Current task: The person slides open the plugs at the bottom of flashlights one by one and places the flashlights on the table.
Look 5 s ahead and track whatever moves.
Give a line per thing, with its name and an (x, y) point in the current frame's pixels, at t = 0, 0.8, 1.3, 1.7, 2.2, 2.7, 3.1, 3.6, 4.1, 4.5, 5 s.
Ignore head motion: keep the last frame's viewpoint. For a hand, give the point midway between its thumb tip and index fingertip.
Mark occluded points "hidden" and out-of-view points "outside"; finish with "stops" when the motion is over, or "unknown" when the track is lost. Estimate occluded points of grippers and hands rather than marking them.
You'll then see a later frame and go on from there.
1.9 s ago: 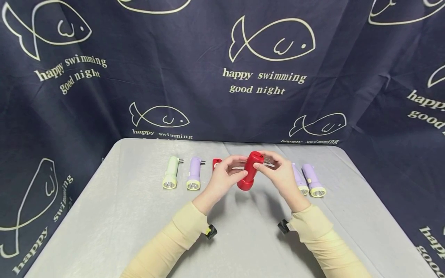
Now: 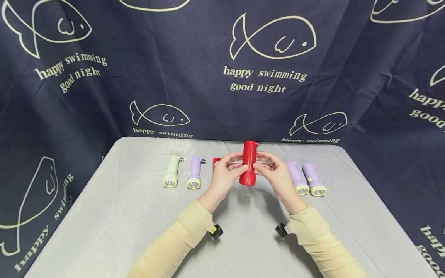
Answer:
plain red flashlight: (249, 163) (251, 161) (251, 161) (248, 163) (245, 166) (242, 169) stops
left hand: (250, 160) (251, 158) (252, 164) (251, 167) (248, 170) (246, 173) stops
right hand: (260, 160) (259, 160) (260, 159) (257, 160) (254, 163) (250, 166) (250, 169) (248, 170) (247, 171) (248, 171) (250, 172)

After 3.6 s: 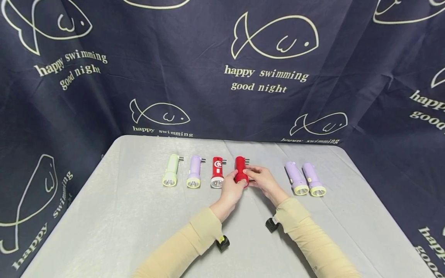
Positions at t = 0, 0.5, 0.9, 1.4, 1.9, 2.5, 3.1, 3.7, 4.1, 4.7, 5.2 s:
left hand: (245, 175) (246, 176) (247, 177) (246, 175) (253, 170) (261, 165) (273, 165) (280, 169) (282, 174) (286, 178) (286, 178)
right hand: (248, 169) (247, 170) (248, 171) (250, 172) (255, 169) (266, 164) (285, 160) (295, 161) (299, 163) (297, 168) (296, 168)

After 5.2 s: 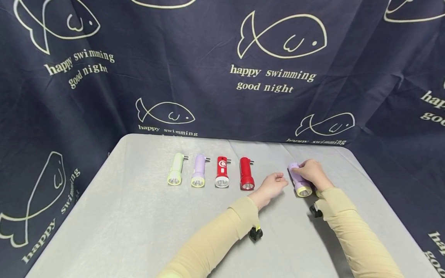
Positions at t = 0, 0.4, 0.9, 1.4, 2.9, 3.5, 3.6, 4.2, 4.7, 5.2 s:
purple flashlight with yellow rim: (298, 179) (295, 178) (289, 176) (288, 176) (275, 170) (273, 169) (274, 169) (269, 167) (263, 168) (261, 167)
left hand: (291, 179) (292, 178) (291, 173) (291, 173) (278, 165) (275, 165) (274, 165) (268, 162) (263, 160) (261, 160)
right hand: (301, 169) (299, 167) (292, 164) (291, 163) (280, 157) (277, 157) (276, 157) (272, 158) (268, 161) (263, 164)

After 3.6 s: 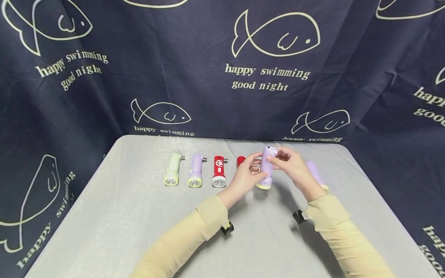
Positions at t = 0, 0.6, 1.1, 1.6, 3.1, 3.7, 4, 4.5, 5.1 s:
purple flashlight with yellow rim: (267, 168) (261, 166) (257, 167) (255, 167) (255, 168) (253, 165) stops
left hand: (270, 164) (264, 161) (259, 159) stops
right hand: (272, 156) (268, 156) (264, 159) (259, 163) (258, 167) (257, 164) (256, 163) unknown

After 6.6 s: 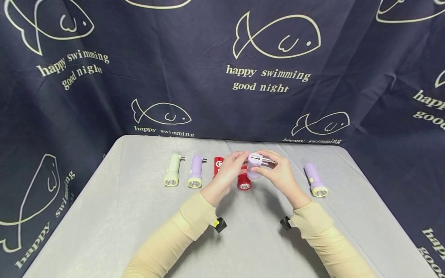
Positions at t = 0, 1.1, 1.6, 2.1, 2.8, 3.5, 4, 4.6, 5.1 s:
purple flashlight with yellow rim: (254, 165) (264, 165) (265, 165) (266, 164) (267, 160) (269, 162) (272, 163) (271, 168) (269, 169)
left hand: (255, 155) (263, 161) (265, 165) (266, 164) (268, 160) (271, 162) (275, 168) (274, 171) (273, 173)
right hand: (258, 162) (271, 153) (274, 153) (276, 153) (276, 151) (277, 153) (280, 154) (277, 158) (276, 162)

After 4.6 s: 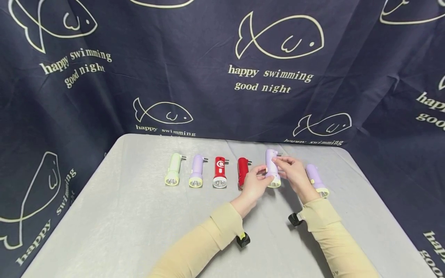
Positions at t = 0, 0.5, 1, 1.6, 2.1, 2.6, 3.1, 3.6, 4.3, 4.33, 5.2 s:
left hand: (275, 172) (275, 174) (273, 176) (272, 178) (272, 178) (272, 179) (278, 177) (289, 170) (297, 171) stops
right hand: (278, 159) (277, 162) (275, 166) (273, 168) (274, 168) (274, 169) (283, 167) (301, 163) (317, 169) stops

